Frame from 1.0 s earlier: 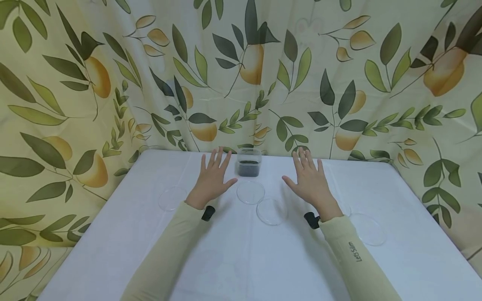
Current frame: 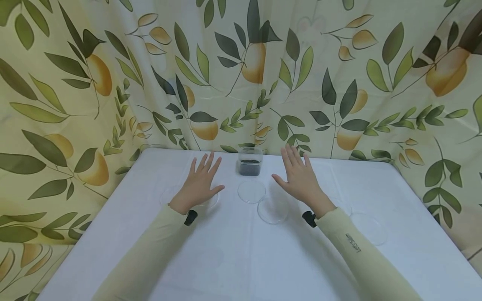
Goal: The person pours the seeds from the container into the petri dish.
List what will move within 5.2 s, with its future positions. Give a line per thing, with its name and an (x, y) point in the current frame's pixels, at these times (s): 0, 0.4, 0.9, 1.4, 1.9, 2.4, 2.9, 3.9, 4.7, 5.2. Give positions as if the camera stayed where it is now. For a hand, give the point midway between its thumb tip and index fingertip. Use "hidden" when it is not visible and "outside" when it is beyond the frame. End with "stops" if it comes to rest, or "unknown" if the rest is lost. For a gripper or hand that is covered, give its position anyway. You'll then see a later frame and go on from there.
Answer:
right hand: (286, 162) (282, 161) (279, 160) (276, 157) (273, 155) (270, 155) (268, 156) (266, 162) (262, 158) (262, 158)

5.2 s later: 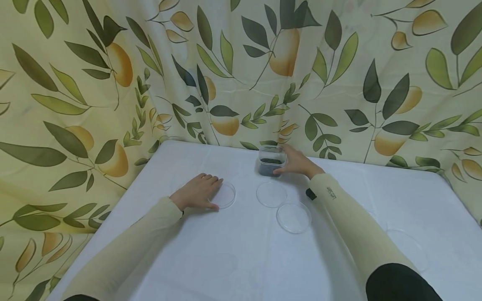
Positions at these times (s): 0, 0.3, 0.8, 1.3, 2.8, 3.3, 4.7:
clear square plastic seed container: (271, 162) (271, 162) (271, 162) (269, 161) (267, 159) (264, 161) (254, 169)
right hand: (285, 158) (285, 159) (285, 161) (284, 160) (281, 158) (278, 160) (269, 167)

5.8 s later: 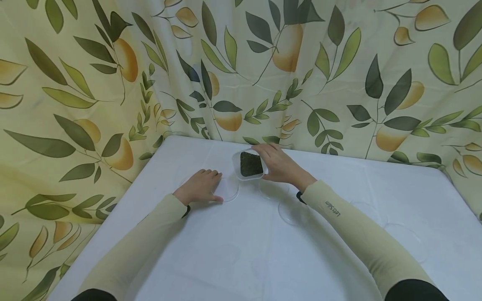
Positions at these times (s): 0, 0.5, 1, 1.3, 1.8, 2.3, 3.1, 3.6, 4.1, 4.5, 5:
clear square plastic seed container: (249, 165) (245, 167) (241, 167) (240, 166) (238, 167) stops
right hand: (265, 162) (261, 163) (257, 165) (256, 164) (254, 167) (250, 168) stops

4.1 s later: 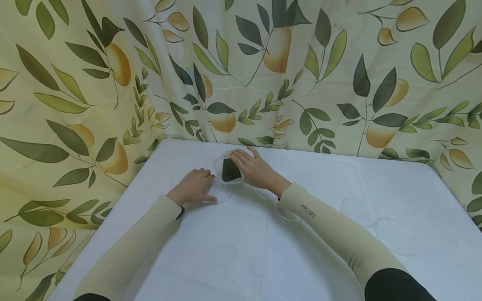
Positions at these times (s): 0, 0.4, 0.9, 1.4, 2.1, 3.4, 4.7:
right hand: (244, 164) (244, 165) (243, 165) (242, 165) (241, 162) (237, 156) (237, 156)

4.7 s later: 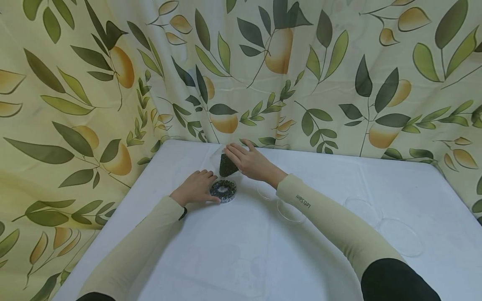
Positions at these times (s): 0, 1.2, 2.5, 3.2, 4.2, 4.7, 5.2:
clear square plastic seed container: (227, 162) (228, 163) (230, 166) (235, 165) (251, 158) (260, 153) (270, 151)
right hand: (239, 156) (240, 157) (246, 164) (251, 164) (269, 157) (276, 154) (285, 150)

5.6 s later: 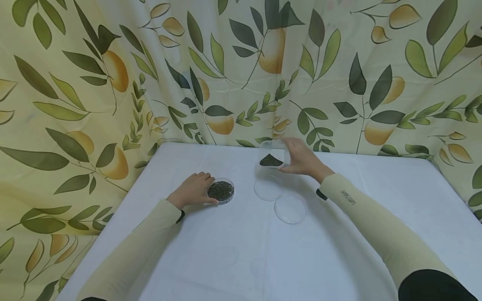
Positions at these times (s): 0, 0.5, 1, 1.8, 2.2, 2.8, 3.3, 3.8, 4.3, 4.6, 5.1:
clear square plastic seed container: (273, 155) (279, 159) (281, 159) (285, 160) stops
right hand: (288, 154) (295, 157) (297, 158) (301, 157) (304, 157) (306, 157) (307, 157) (306, 155) (290, 156) (278, 160) (257, 170)

